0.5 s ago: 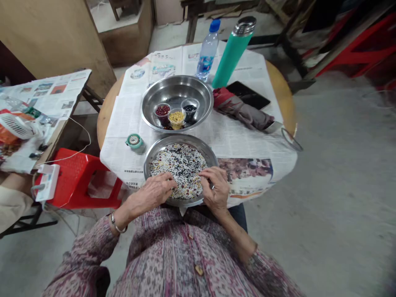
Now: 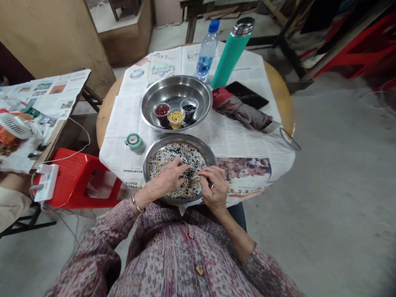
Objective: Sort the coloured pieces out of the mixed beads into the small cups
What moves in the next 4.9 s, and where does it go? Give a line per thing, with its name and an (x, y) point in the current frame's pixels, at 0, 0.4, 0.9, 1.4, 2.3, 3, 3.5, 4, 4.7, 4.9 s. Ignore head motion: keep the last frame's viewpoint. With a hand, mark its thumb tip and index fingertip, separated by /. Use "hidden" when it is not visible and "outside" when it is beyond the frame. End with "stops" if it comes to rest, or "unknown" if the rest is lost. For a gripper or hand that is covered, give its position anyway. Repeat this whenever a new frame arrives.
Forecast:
left hand: (181, 177)/(190, 169) (181, 176)/(187, 178) (177, 179)/(183, 178) (182, 174)/(188, 174) (183, 188)/(186, 187) (182, 173)/(184, 166) (178, 174)/(183, 174) (177, 184)/(180, 186) (166, 166)/(167, 157) (175, 163)/(181, 163)

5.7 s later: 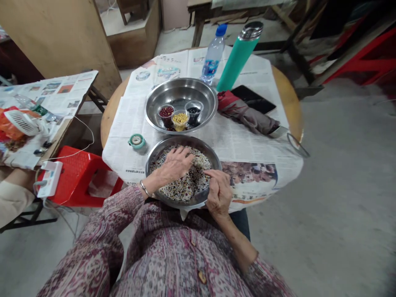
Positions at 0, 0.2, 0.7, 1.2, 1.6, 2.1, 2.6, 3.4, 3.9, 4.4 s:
left hand: (191, 163)/(191, 160) (177, 166)/(173, 161) (185, 188)/(191, 181) (190, 164)/(186, 154) (186, 194)/(192, 188) (192, 176)/(196, 171) (181, 171)/(184, 166) (175, 172)/(179, 170) (177, 185)/(179, 173) (190, 172)/(194, 171)

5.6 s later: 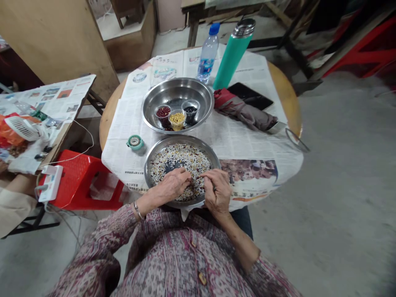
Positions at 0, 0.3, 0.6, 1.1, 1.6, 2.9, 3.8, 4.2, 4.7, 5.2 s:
left hand: (189, 180)/(190, 182) (181, 164)/(183, 165) (193, 172)/(193, 159) (183, 173)/(184, 175) (169, 178)/(171, 179) (171, 180)/(170, 182) stops
right hand: (207, 179)/(200, 178) (207, 178)/(201, 178) (207, 179)/(200, 177) (207, 179)/(200, 177) (199, 177)/(196, 174) (180, 180)/(178, 181) (174, 193)/(174, 196) (172, 191)/(171, 192) stops

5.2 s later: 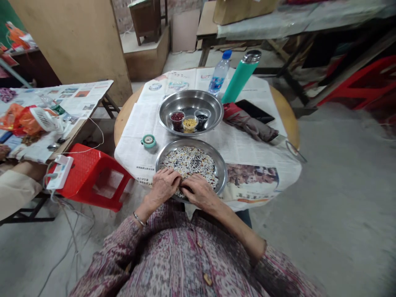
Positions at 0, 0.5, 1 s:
right hand: (182, 187)/(180, 189) (182, 189)/(178, 177) (196, 165)/(194, 160)

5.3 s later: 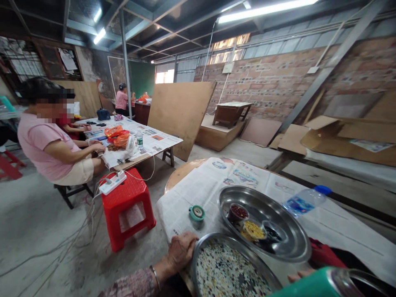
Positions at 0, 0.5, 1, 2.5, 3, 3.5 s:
left hand: (194, 242)/(200, 242) (194, 241)/(201, 242) (194, 236)/(199, 236) (195, 234)/(198, 232) stops

